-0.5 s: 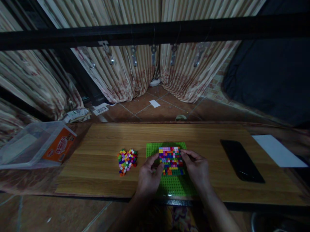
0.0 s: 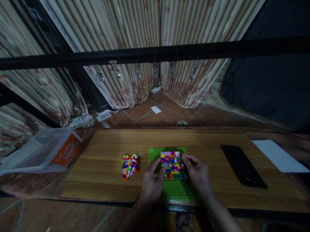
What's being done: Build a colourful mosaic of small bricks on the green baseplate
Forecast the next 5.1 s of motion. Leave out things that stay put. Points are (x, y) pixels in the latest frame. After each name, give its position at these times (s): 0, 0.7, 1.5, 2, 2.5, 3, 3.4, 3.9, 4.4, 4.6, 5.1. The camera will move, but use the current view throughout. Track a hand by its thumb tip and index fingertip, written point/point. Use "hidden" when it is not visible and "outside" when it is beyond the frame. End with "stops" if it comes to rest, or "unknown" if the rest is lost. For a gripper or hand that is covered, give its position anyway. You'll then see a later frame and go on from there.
small red brick: hidden hidden (137, 172) (139, 178) (164, 160) (162, 159) hidden hidden hidden hidden hidden
left hand: (164, 168)/(163, 158) (172, 180)/(162, 158) (129, 195)/(131, 183) (133, 190)/(135, 180) (156, 176)/(157, 163) (160, 173)/(163, 159) (161, 173)/(163, 159) (162, 176)/(163, 159) (163, 177)/(164, 159) (160, 177)/(163, 161) (137, 187)/(143, 180)
right hand: (184, 157)/(181, 156) (159, 143)/(163, 152) (137, 173)/(138, 172) (143, 180)/(138, 181) (168, 163)/(163, 162) (165, 161)/(162, 163) (167, 165)/(163, 162) (168, 169)/(163, 160) (167, 170)/(161, 161) (167, 168)/(161, 161) (145, 171)/(141, 171)

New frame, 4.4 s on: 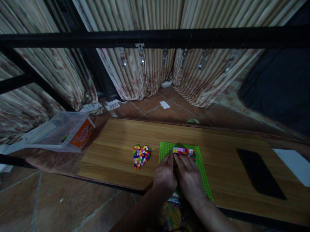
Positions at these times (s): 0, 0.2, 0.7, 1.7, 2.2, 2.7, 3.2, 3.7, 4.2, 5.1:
small purple brick: hidden hidden hidden (149, 162) (166, 182) (183, 159) (176, 155) (176, 155) hidden hidden
left hand: (173, 172)/(175, 155) (171, 171)/(175, 156) (149, 177)/(155, 171) (147, 172)/(148, 165) (168, 179)/(163, 189) (169, 166)/(169, 165) (174, 164)/(175, 155) (174, 165)/(175, 155) (175, 166)/(176, 154) (175, 180)/(174, 166)
right hand: (179, 165)/(173, 156) (179, 164)/(173, 156) (158, 163)/(152, 163) (153, 163)/(149, 164) (169, 183)/(164, 186) (186, 164)/(180, 160) (180, 156)/(176, 154) (180, 157)/(177, 156) (181, 162)/(174, 157) (178, 185)/(169, 184)

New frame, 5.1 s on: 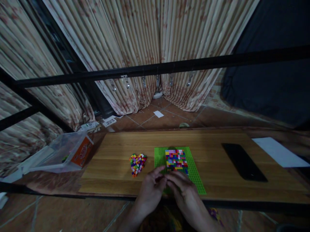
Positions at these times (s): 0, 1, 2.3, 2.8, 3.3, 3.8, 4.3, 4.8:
small magenta brick: hidden hidden hidden hidden hidden (142, 166) (164, 164) (172, 157)
left hand: (167, 178)/(167, 167) (166, 166)/(165, 159) (167, 169)/(166, 157) (168, 172)/(171, 158) (170, 169)/(171, 158) (135, 195)/(139, 180) (147, 179)/(149, 167) (164, 168)/(165, 156)
right hand: (169, 182)/(162, 183) (178, 161)/(175, 160) (175, 159)/(172, 156) (174, 160)/(171, 155) (174, 161)/(172, 155) (144, 167)/(142, 167) (165, 165)/(163, 165) (174, 158)/(172, 157)

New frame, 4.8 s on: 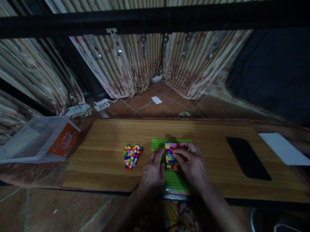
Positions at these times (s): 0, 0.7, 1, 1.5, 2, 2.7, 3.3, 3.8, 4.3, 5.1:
small pink brick: hidden hidden hidden hidden hidden (132, 166) (181, 158) (175, 150) hidden hidden
left hand: (162, 164)/(165, 150) (164, 165)/(172, 151) (168, 163)/(173, 151) (167, 167)/(172, 152) (142, 182)/(146, 169) (127, 173)/(128, 172) (143, 170)/(144, 164) (167, 162)/(169, 150) (169, 163)/(172, 151) (172, 163)/(176, 153)
right hand: (175, 154)/(173, 153) (175, 152)/(176, 153) (179, 155)/(177, 155) (181, 161)/(180, 159) (166, 180)/(162, 178) (136, 167)/(133, 171) (183, 160)/(178, 158) (177, 153)/(172, 149) (179, 154)/(175, 148) (180, 155)/(176, 149)

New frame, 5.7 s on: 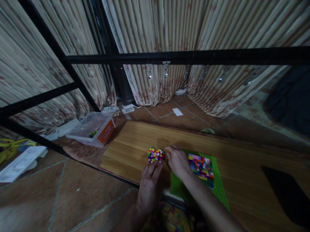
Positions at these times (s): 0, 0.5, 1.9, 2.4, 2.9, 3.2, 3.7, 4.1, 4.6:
small coloured brick: hidden (162, 155) (201, 161) hidden hidden hidden hidden hidden hidden
small orange-red brick: hidden hidden hidden hidden hidden hidden (161, 152) (173, 173) (191, 186)
left hand: (157, 178)/(164, 164) (150, 166)/(152, 158) (191, 172)/(201, 162) (196, 173)/(203, 166) (186, 175)/(195, 163) (152, 170)/(155, 162) (150, 168)/(152, 160) (175, 178)/(175, 178) (188, 188)/(187, 192)
right hand: (170, 153)/(164, 151) (165, 156)/(162, 157) (202, 165)/(202, 161) (202, 164)/(202, 159) (205, 164)/(204, 159) (170, 155)/(166, 154) (164, 152)/(161, 152) (176, 175)/(172, 173) (193, 185)/(188, 188)

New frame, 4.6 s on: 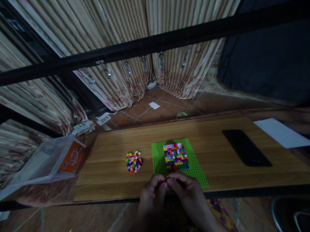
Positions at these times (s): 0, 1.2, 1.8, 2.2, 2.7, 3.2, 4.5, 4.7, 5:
small orange-red brick: (168, 180) (175, 150) (175, 151) (175, 151) (175, 151) hidden hidden hidden hidden
small red brick: (165, 181) (161, 173) (161, 173) (162, 172) (162, 171) (179, 171) (178, 149) hidden hidden
left hand: (166, 183)/(167, 187) (162, 175)/(162, 177) (162, 176)/(162, 177) (163, 175)/(162, 176) (163, 174)/(163, 175) (180, 172)/(181, 172) unknown
right hand: (167, 180)/(165, 184) (179, 152)/(174, 151) (182, 149)/(182, 144) (180, 150)/(181, 143) (183, 149)/(186, 140) (182, 174)/(177, 171) (180, 151)/(179, 145) stops

